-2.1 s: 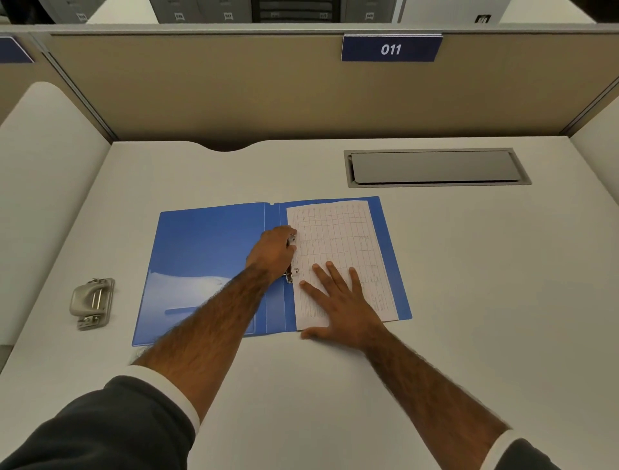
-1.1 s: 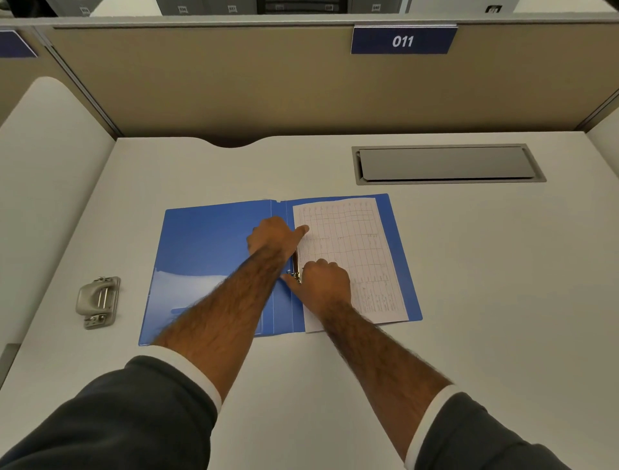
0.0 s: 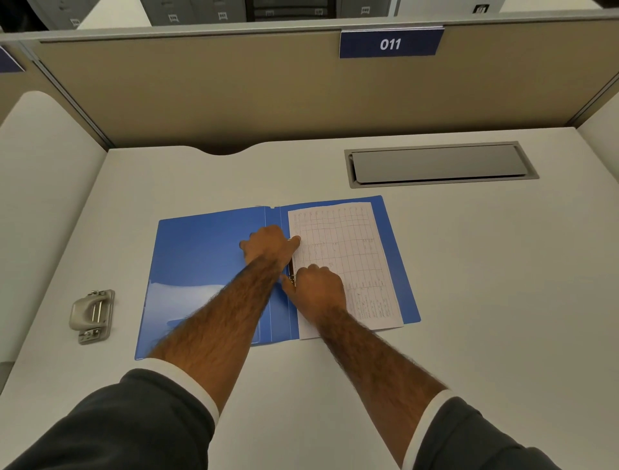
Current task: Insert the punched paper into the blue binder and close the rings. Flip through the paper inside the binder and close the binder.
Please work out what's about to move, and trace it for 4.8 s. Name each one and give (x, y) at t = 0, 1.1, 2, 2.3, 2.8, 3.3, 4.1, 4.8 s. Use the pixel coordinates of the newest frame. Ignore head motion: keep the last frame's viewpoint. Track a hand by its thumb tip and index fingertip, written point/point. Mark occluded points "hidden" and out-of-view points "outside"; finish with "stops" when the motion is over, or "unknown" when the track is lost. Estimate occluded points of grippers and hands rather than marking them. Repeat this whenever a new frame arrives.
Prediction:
punched paper sheets: (342, 266) (342, 266) (342, 266) (339, 265) (332, 267) (324, 273) (295, 272) (289, 277)
left hand: (297, 235)/(278, 243) (207, 296)/(198, 287) (322, 310)/(329, 285) (338, 312)/(350, 294) (361, 247)/(350, 271) (339, 246)/(332, 255) (214, 261)/(204, 274) (211, 251)/(201, 246)
right hand: (284, 274)/(303, 288) (272, 314)/(284, 278) (342, 304)/(359, 285) (358, 312)/(387, 296) (375, 263)/(364, 264) (348, 254)/(352, 245) (363, 255)/(356, 260) (365, 247)/(358, 258)

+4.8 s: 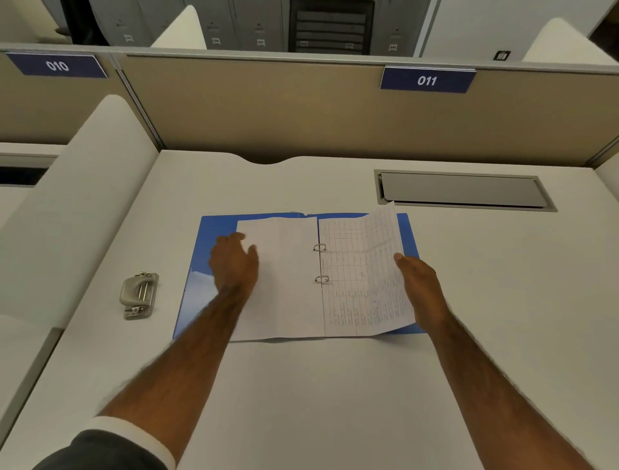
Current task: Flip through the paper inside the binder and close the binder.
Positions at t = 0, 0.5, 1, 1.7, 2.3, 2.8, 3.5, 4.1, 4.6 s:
punched paper sheets: (320, 277) (312, 276) (314, 276) (314, 274) (304, 276) (269, 274) (271, 275) (273, 274) (304, 256)
left hand: (253, 246)/(243, 241) (368, 242)/(362, 256) (359, 251)/(350, 256) (239, 259)/(232, 270) (234, 271)/(226, 283) (225, 266)/(219, 281) (222, 265)/(220, 279) (230, 274)/(228, 288) (298, 240)/(300, 243)
right hand: (396, 255)/(387, 265) (365, 256)/(365, 246) (361, 259)/(370, 246) (381, 246)/(373, 251) (348, 249)/(352, 255) (244, 278)/(253, 280) (275, 338)/(254, 304) (282, 338)/(280, 303) (331, 298)/(334, 288)

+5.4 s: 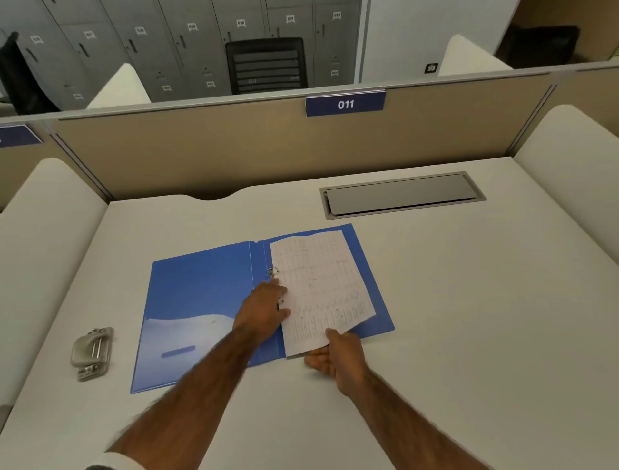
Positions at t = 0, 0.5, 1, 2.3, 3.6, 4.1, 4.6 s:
blue ring binder: (264, 305) (264, 305) (264, 305) (329, 276) (270, 262) (254, 228) (254, 223)
left hand: (290, 308)/(283, 286) (287, 307)/(280, 282) (214, 375)/(212, 372) (305, 313)/(269, 299) (228, 303)/(221, 293) (216, 259)/(212, 253) (217, 250)/(205, 249)
right hand: (328, 331)/(322, 336) (293, 311)/(303, 291) (293, 312)/(305, 284) (391, 267)/(378, 280) (316, 293)/(317, 284) (291, 255)/(295, 252) (290, 251)/(296, 254)

